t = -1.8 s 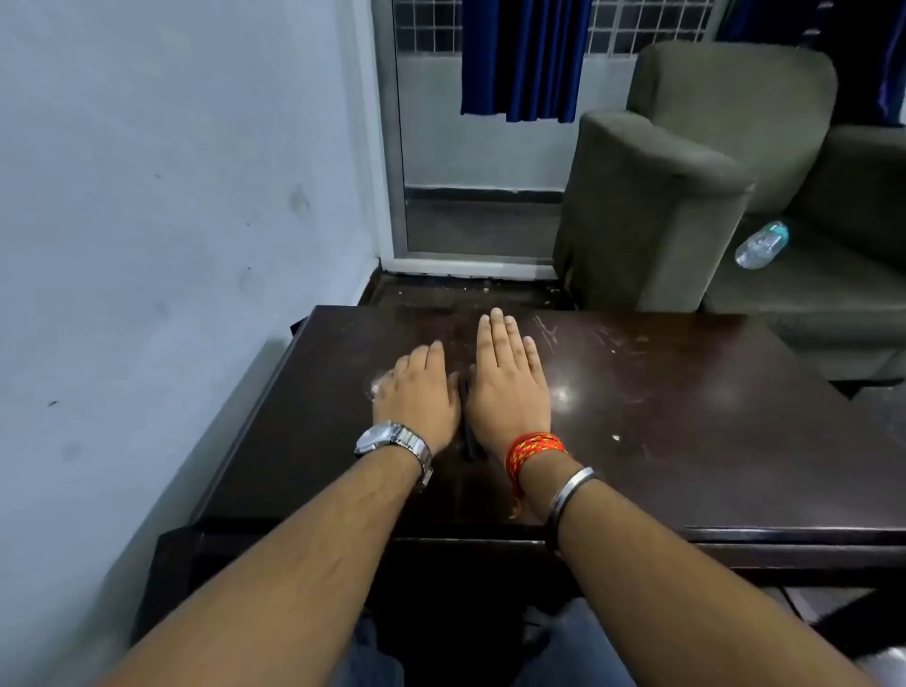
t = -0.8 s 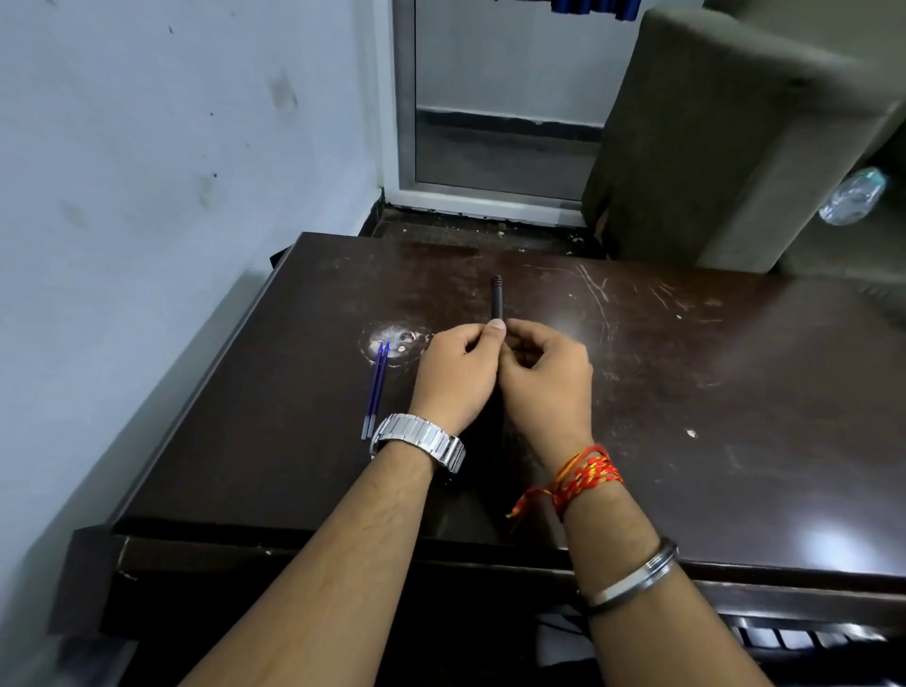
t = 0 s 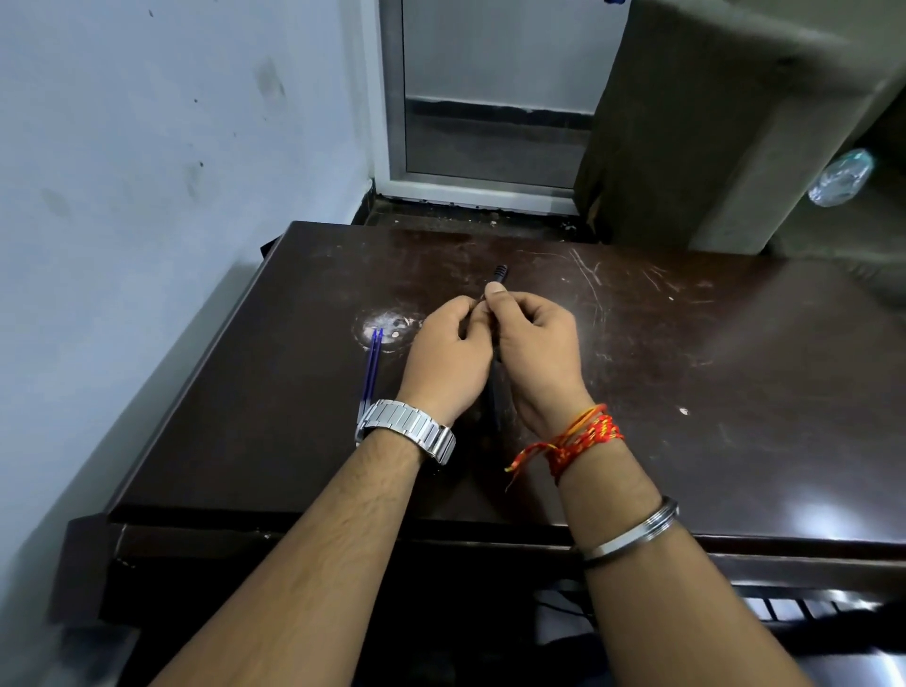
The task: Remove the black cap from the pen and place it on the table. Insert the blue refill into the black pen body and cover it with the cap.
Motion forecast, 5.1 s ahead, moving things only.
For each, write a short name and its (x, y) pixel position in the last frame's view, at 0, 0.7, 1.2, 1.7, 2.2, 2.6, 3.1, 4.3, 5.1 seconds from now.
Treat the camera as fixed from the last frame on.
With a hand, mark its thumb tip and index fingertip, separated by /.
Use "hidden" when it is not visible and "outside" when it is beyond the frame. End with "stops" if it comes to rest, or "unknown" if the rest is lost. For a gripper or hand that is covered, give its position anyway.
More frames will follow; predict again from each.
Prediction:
black pen body: (478, 320) (455, 333) (481, 340) stops
black pen cap: (498, 280) (513, 345) hidden hidden hidden hidden hidden hidden hidden
black pen grip with blue tip: hidden (462, 303) (495, 304) stops
left hand: (483, 302)/(490, 330) (465, 336)/(470, 363) (488, 342)/(487, 338) (491, 340)/(501, 348) (489, 339)/(494, 341) (489, 342)/(496, 342) (490, 341)/(494, 344) (487, 342)/(490, 357) (490, 342)/(495, 340)
right hand: (488, 286)/(471, 313) (501, 344)/(522, 363) (474, 304)/(479, 327) (494, 306)/(477, 312) (487, 297)/(493, 292) (486, 309)/(496, 293) (476, 296)/(497, 291) (477, 308)/(502, 305) (482, 312)/(495, 297)

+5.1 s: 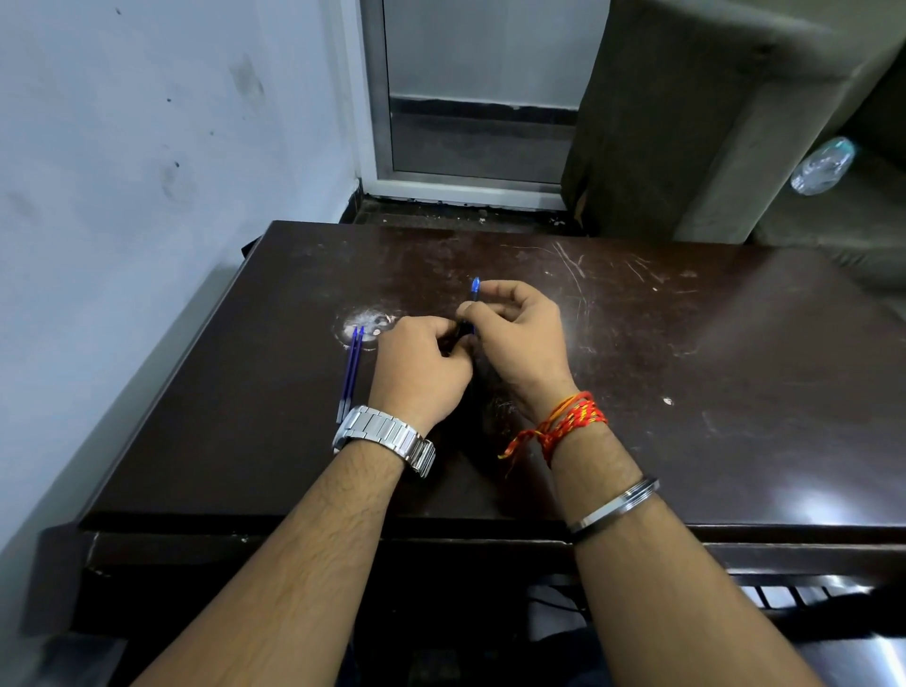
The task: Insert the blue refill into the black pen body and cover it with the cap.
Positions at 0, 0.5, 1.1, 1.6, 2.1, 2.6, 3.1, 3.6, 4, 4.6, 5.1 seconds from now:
black pen body: (463, 333) (462, 333) (463, 332) (461, 330) (464, 329) (466, 341) (456, 339) (458, 339) (460, 338) (460, 343) (435, 338)
black pen grip with blue tip: (474, 292) (473, 291) (473, 291) (474, 283) (478, 281) (507, 261) (506, 318) (509, 341) hidden hidden hidden
blue pen refill: hidden hidden hidden hidden hidden (482, 313) (461, 312) (462, 314) (464, 312) (493, 303) (489, 353)
left hand: (469, 336)/(475, 335) (469, 336)/(475, 338) (470, 336)/(477, 335) (467, 335)/(475, 333) (470, 333)/(477, 336) (476, 341)/(484, 338) (461, 335)/(463, 338) (464, 336)/(468, 342) (465, 336)/(469, 340) (473, 340)/(480, 343) (439, 332)/(445, 347)
right hand: (462, 306)/(474, 291) (465, 306)/(474, 289) (462, 303)/(479, 285) (449, 287)/(477, 280) (468, 291)/(482, 285) (496, 270)/(508, 267) (502, 320)/(509, 319) (518, 338)/(521, 352) (511, 312)/(510, 336) (493, 275)/(486, 298) (485, 313)/(492, 327)

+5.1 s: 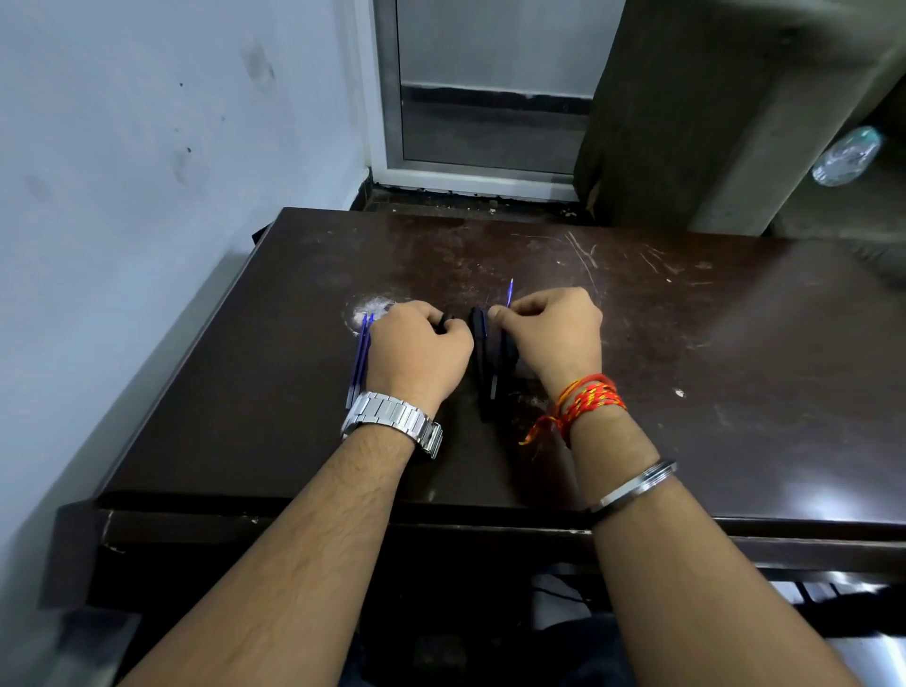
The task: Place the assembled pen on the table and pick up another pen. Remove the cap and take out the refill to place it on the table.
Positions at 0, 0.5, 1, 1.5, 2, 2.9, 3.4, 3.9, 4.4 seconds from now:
black pen body: (444, 326) (447, 324) (400, 309) (371, 317) (365, 314) (431, 315) (437, 319) (453, 327) (446, 312)
blue pen refill: (503, 336) (491, 357) (490, 373) stops
blue pen refill: (364, 361) (364, 361) (365, 347) (366, 332) (367, 318) (453, 334) (501, 273) (502, 258) (466, 271)
left hand: (449, 319)/(455, 334) (455, 320)/(460, 334) (417, 324)/(410, 339) (376, 343)/(374, 344) (371, 341)/(366, 344) (443, 321)/(438, 346) (443, 335)/(464, 332) (461, 337)/(479, 338) (458, 325)/(476, 329)
right hand: (496, 301)/(502, 315) (485, 321)/(500, 324) (482, 313)/(493, 315) (467, 322)/(476, 319) (465, 326)/(472, 319) (447, 308)/(442, 325) (513, 248)/(497, 262) (518, 235)/(500, 247) (448, 270)/(453, 293)

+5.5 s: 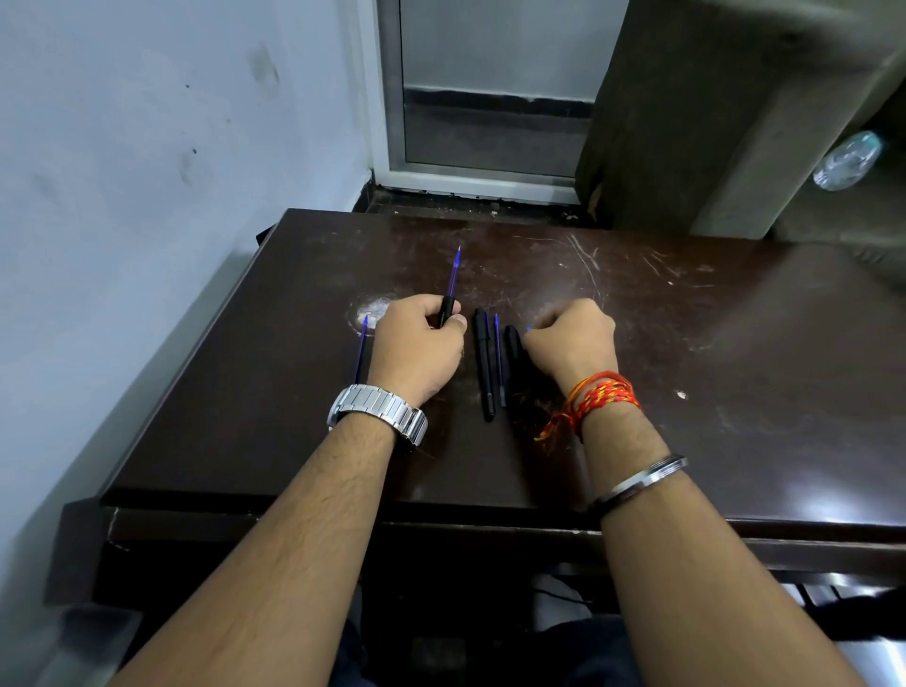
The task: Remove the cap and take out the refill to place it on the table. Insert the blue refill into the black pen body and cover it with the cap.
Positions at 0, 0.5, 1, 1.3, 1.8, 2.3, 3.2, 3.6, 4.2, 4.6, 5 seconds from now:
black pen body: (443, 316) (469, 324) (479, 331) (475, 327) (467, 321) (469, 321) (473, 313) (471, 332) (476, 320) stops
black pen grip with blue tip: (529, 329) (536, 295) (530, 239) (511, 252) (487, 270) (486, 276) (492, 269) (490, 264) (496, 264) (490, 265) (485, 267)
blue pen refill: (453, 276) (481, 286) (501, 290) (494, 293) hidden hidden hidden hidden hidden hidden hidden
left hand: (460, 314)/(470, 308) (483, 332)/(484, 319) (492, 338)/(496, 325) (491, 332)/(495, 319) (480, 324)/(489, 311) (479, 323)/(488, 312) (482, 319)/(485, 330) (472, 322)/(498, 317) (476, 321)/(497, 311) (494, 321)/(482, 299) (492, 312)/(478, 304)
right hand: (540, 331)/(537, 335) (538, 299)/(535, 299) (527, 253)/(528, 238) (510, 265)/(504, 252) (491, 280)/(475, 277) (481, 286)/(474, 294) (489, 284)/(476, 273) (482, 280)/(478, 277) (483, 270)/(492, 268) (485, 273)/(480, 276) (481, 276)/(472, 285)

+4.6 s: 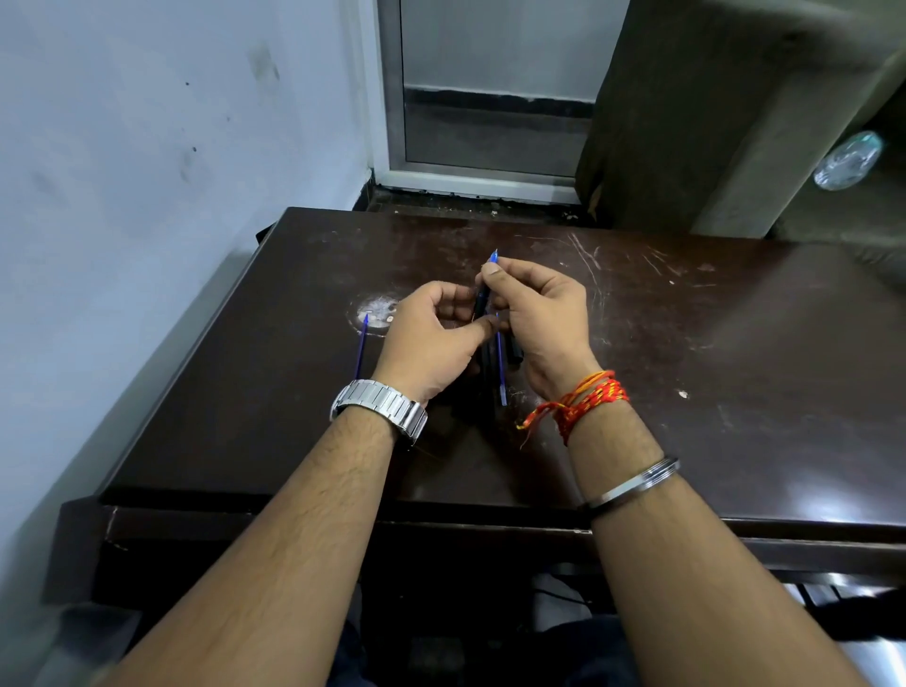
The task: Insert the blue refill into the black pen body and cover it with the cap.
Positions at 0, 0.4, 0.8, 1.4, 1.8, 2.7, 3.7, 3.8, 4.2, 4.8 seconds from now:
black pen cap: (514, 348) hidden hidden hidden hidden (512, 345) (530, 253) (524, 257) (490, 281) (481, 279)
black pen grip with blue tip: (491, 263) (487, 265) (487, 265) (481, 274) (488, 273) (471, 278) (492, 290) (496, 291) hidden hidden
left hand: (495, 319)/(483, 297) (493, 311)/(479, 303) (486, 312)/(484, 309) (489, 317)/(498, 315) (492, 325)/(495, 316) (478, 320)/(474, 317) (488, 333)/(494, 325) (493, 334)/(496, 325) (489, 322)/(498, 316) (474, 332)/(484, 299)
right hand: (487, 271)/(481, 274) (482, 274)/(473, 283) (481, 274)/(474, 283) (487, 282)/(470, 280) (485, 271)/(473, 277) (506, 331)/(514, 328) (527, 244)/(528, 242) (521, 248)/(523, 247) (482, 275)/(501, 238) (472, 283)/(474, 246)

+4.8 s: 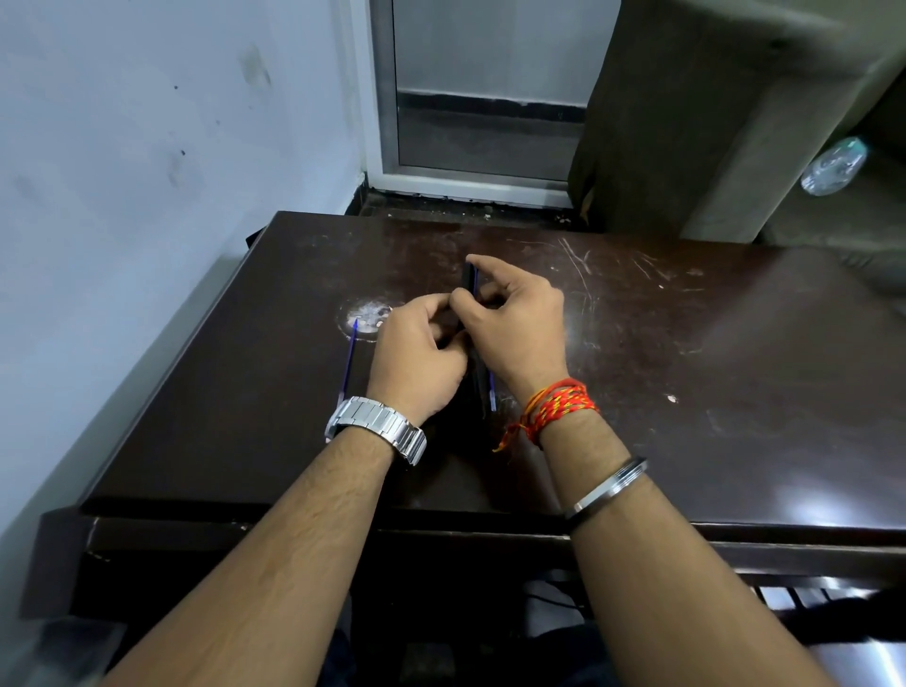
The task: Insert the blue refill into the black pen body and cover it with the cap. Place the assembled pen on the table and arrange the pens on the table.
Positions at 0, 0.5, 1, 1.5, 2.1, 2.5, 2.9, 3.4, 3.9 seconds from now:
black pen body: (469, 333) (387, 342) (362, 359) stops
black pen cap: (470, 285) (398, 313) (374, 328) stops
black pen body: (478, 375) (478, 375) (478, 375) (478, 375) (478, 375) (478, 375) (478, 375) (474, 368) (456, 325)
black pen cap: (472, 331) (472, 331) (472, 331) (472, 331) (472, 331) (472, 331) (472, 331) (471, 329) (468, 280)
left hand: (464, 337)/(474, 304) (393, 343)/(387, 346) (382, 351)/(364, 350) (387, 351)/(363, 346) (366, 336)/(355, 349) (360, 348)/(347, 355) (359, 349)/(348, 354) (365, 331)/(348, 352) (452, 312)/(460, 308)
right hand: (462, 288)/(463, 252) (478, 296)/(494, 272) (479, 308)/(482, 304) (474, 310)/(477, 310) (473, 309)/(473, 309) (476, 309)/(476, 309) (491, 309)/(487, 311) (464, 344)/(480, 352) (454, 301)/(449, 317)

